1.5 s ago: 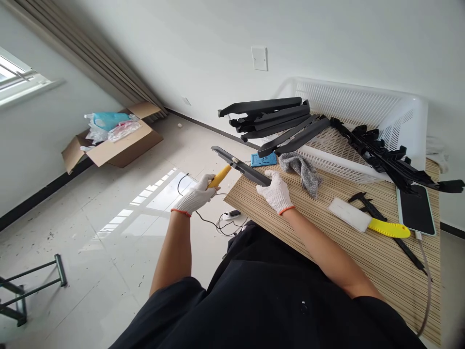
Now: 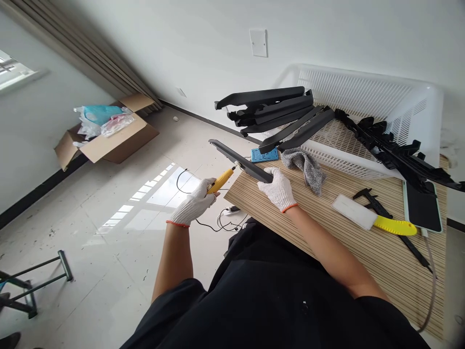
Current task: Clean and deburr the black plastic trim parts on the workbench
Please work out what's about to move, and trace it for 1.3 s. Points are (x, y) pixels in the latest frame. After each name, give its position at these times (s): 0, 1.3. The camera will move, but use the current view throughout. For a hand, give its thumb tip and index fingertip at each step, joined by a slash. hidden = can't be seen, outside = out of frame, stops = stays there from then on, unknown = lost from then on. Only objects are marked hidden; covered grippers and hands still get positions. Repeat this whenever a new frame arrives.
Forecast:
long black plastic trim part: (240, 161) (271, 195)
yellow corded deburring tool: (222, 180) (265, 167)
left hand: (218, 194)/(216, 182) (252, 174)/(251, 166)
right hand: (259, 182)/(265, 172) (292, 213)/(292, 200)

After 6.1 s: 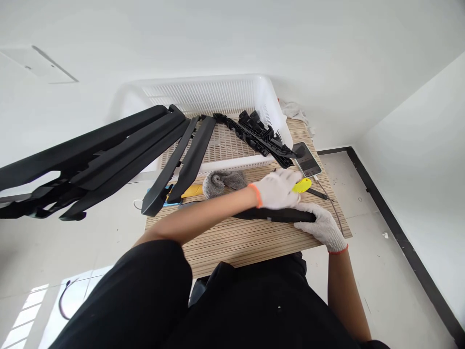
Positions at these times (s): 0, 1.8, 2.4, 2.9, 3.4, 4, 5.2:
long black plastic trim part: (265, 214) (248, 218) (250, 214) (249, 213) (250, 216) (253, 216) (260, 214)
gray cloth: (224, 182) (226, 181) (254, 201) (280, 221) (248, 227) (276, 228) (228, 231)
right hand: (296, 223)/(294, 208) (240, 185)/(246, 183) unknown

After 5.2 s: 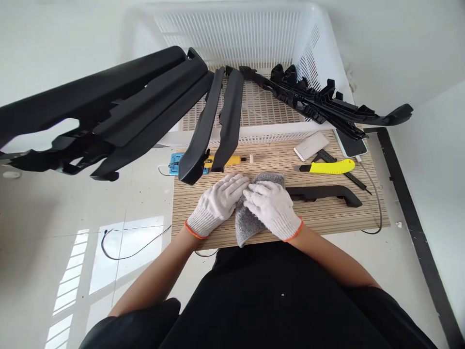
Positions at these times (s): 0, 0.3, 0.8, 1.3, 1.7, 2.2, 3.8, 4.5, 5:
long black plastic trim part: (292, 194) (288, 192) (278, 196) (259, 190) (274, 195) (282, 198) (274, 196) (261, 188) (287, 200)
gray cloth: (256, 207) (254, 210) (298, 211) (273, 206) (259, 213) (316, 216) (315, 222) (340, 223) (374, 195)
left hand: (237, 195)/(250, 184) (235, 195)/(247, 183) (231, 195)/(246, 184) (233, 193)/(246, 183) (240, 196)/(249, 185) (235, 195)/(251, 186) (194, 206)/(216, 188) (191, 204)/(206, 184) (199, 202)/(222, 184)
right hand: (246, 201)/(242, 194) (247, 200)/(245, 193) (297, 197)/(297, 194) (267, 191)/(269, 189) (256, 196)/(258, 194) (318, 197)/(315, 198) (345, 190)/(343, 185) (334, 206)/(327, 198) (385, 177)/(378, 179)

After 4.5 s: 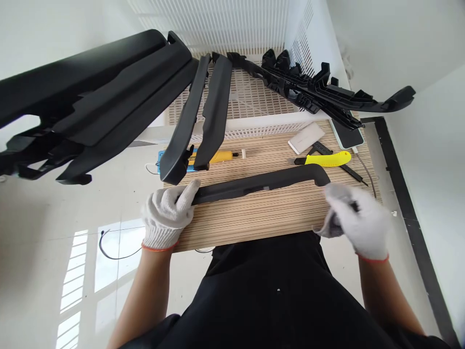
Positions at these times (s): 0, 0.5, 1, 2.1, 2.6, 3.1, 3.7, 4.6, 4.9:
long black plastic trim part: (256, 182) (281, 194) (273, 180) (280, 196) (274, 206) (273, 205) (261, 192) (254, 202) (246, 196)
gray cloth: (336, 215) (370, 186) hidden (357, 190) (330, 194) (335, 196) (320, 194) (304, 194) (297, 195)
left hand: (182, 201)/(197, 180) (189, 200)/(212, 180) (200, 198)/(215, 177) (273, 193)/(287, 175) unknown
right hand: (330, 198)/(323, 190) (383, 166)/(375, 168) unknown

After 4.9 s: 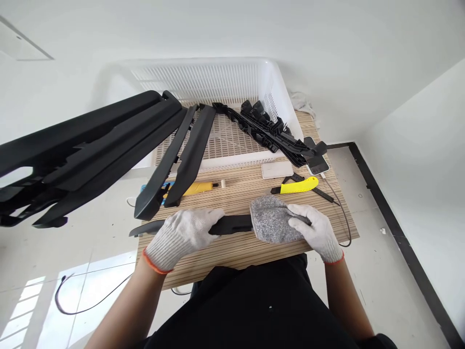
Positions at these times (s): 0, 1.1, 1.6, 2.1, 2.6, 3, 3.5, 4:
long black plastic trim part: (225, 225) (256, 208) (210, 213) (237, 210) (210, 216) (240, 222) (254, 224) (264, 225)
gray cloth: (277, 220) (276, 216) (262, 222) (258, 217) (271, 217) (261, 224) (213, 222) (221, 227)
left hand: (209, 229)/(209, 226) (277, 205)/(276, 185) unknown
right hand: (291, 220)/(289, 207) (279, 214)/(277, 202) (265, 217)/(262, 205) (266, 215)/(265, 203) (283, 216)/(283, 197) (294, 232)/(296, 226) (313, 222)/(325, 238) (325, 214)/(338, 236)

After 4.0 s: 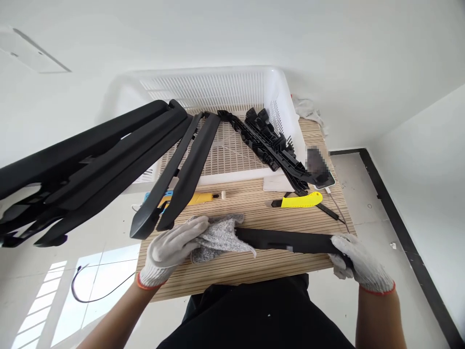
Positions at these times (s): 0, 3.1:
long black plastic trim part: (263, 239) (252, 245)
gray cloth: (219, 238) (291, 248)
left hand: (194, 235)/(205, 224) (318, 194)/(325, 176)
right hand: (328, 234)/(341, 259) (305, 253)/(296, 239)

